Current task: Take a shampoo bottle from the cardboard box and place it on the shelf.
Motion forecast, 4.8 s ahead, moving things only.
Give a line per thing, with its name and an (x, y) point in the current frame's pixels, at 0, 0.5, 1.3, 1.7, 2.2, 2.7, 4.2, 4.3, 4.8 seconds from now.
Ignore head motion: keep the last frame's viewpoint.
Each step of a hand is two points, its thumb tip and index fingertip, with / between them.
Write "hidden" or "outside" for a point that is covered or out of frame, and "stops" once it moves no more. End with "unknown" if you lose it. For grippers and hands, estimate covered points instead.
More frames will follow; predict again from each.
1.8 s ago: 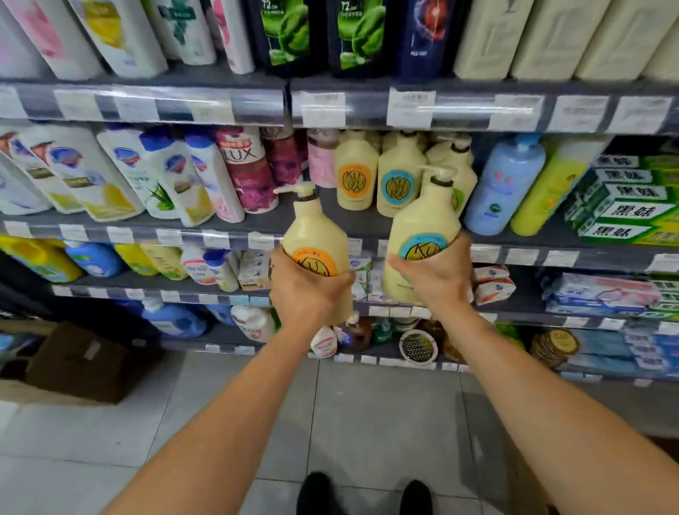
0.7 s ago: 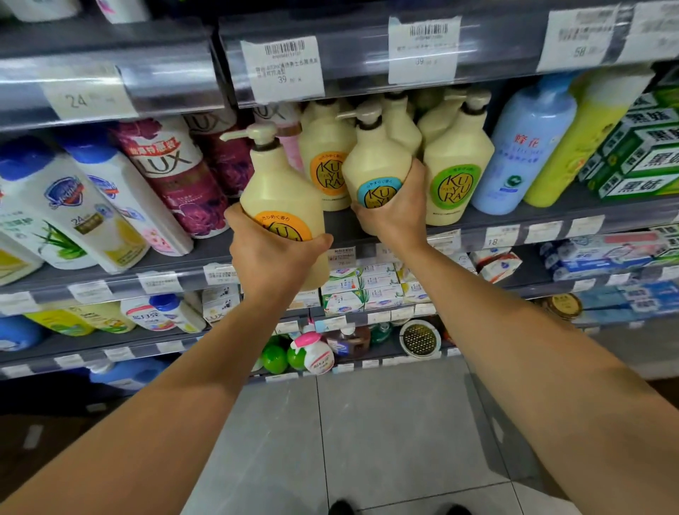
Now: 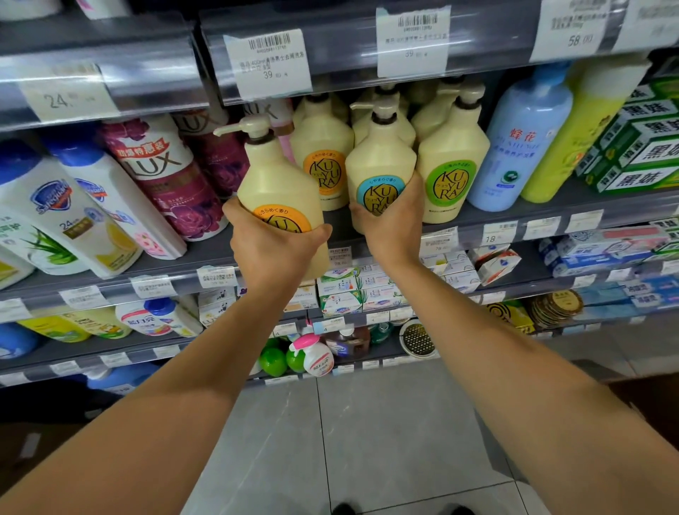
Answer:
cream pump bottle with orange label: (281, 206) (292, 183) (316, 177) (322, 177) stops
left hand: (330, 220)/(254, 197) (336, 199)/(269, 174) (354, 212)/(295, 173) (361, 213)/(303, 177) (367, 220)/(293, 177) (394, 210)/(287, 189) (357, 220)/(288, 174) stops
right hand: (350, 203)/(410, 172) (355, 213)/(417, 189) (361, 216)/(421, 188) (368, 217)/(425, 187) (428, 206)/(480, 190) (416, 204)/(479, 179) (359, 219)/(424, 185) (358, 214)/(421, 187) (421, 207)/(482, 194)

